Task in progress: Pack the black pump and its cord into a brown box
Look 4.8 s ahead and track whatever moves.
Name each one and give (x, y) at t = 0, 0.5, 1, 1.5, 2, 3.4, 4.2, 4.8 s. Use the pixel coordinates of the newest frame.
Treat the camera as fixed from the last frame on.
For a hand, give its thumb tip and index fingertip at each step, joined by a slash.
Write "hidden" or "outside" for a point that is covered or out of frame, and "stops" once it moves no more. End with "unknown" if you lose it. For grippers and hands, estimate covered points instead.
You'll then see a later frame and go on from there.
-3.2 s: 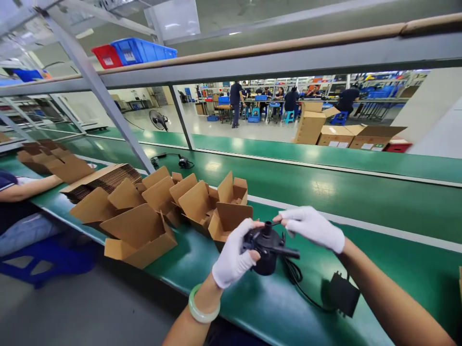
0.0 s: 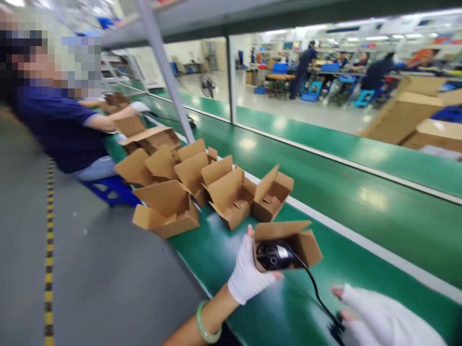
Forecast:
black pump: (274, 256) (280, 257) (280, 257) (280, 257) (286, 256) (286, 263) (279, 254) (284, 264)
black power cord with adapter: (334, 325) outside outside (369, 317) (317, 263) (306, 300) (296, 239) (306, 250)
brown cardboard box: (285, 247) (286, 253) (286, 253) (286, 253) (288, 244) (289, 258) (286, 249) (292, 262)
left hand: (279, 279)/(246, 229) outside/(362, 333) outside outside (284, 268)/(294, 268) (281, 303)/(286, 295) (274, 296)/(252, 244) (276, 288)/(265, 256)
right hand: (347, 309)/(330, 287) outside/(368, 338) outside unknown

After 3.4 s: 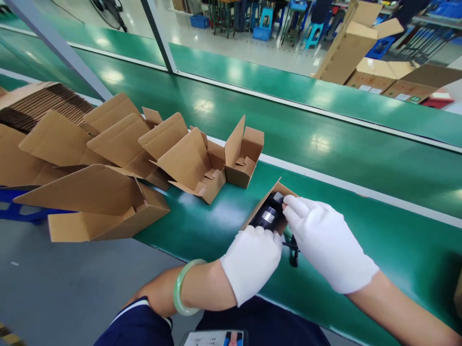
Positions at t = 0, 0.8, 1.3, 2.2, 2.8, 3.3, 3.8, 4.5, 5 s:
black pump: (268, 216) (259, 210) (265, 217) (265, 220) (256, 214) (257, 206) (259, 206) hidden hidden
black power cord with adapter: (290, 240) (273, 193) (283, 199) (281, 233) (274, 233) (280, 232) (283, 234) (299, 267) (281, 215)
brown cardboard box: (270, 211) (266, 204) (272, 212) (270, 220) (262, 208) (267, 202) (267, 202) (267, 202) (271, 203)
left hand: (270, 250)/(272, 242) (262, 245)/(232, 211) (262, 238)/(247, 217) (263, 240)/(248, 218) (256, 233)/(245, 211) (295, 247)/(281, 227) (284, 232)/(281, 219) (276, 205)/(270, 203) (283, 229)/(277, 225)
right hand: (298, 211)/(290, 208) (266, 226)/(265, 224) (271, 226)/(268, 225) (280, 213)/(282, 211) (270, 220)/(274, 216) (297, 243)/(291, 236) (297, 239)/(288, 237) (325, 267)/(314, 268) (291, 212)/(297, 219)

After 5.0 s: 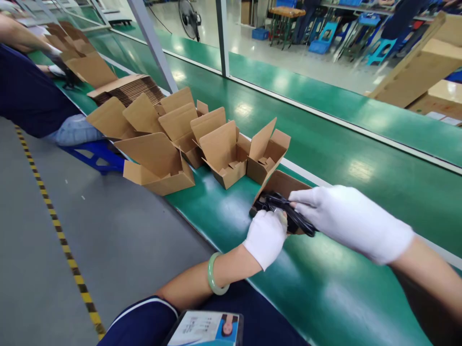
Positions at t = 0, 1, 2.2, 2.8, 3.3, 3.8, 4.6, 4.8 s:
black power cord with adapter: (287, 211) hidden (292, 214) (284, 210) (288, 212) (286, 216) (276, 196) (276, 196)
brown cardboard box: (280, 200) (289, 201) (290, 199) (290, 199) (290, 199) (285, 202) (277, 198) (277, 200)
left hand: (286, 228)/(281, 223) (287, 233)/(283, 234) (275, 207)/(273, 210) (275, 216)/(270, 212) (279, 218)/(274, 214) (276, 218)/(274, 213) (255, 186)/(259, 180) (266, 192)/(273, 185)
right hand: (296, 206)/(300, 215) (265, 199)/(261, 202) (321, 243)/(311, 233) (272, 226)/(284, 215) (287, 231)/(289, 221) (308, 230)/(314, 212) (282, 206)/(297, 194) (283, 204)/(292, 190)

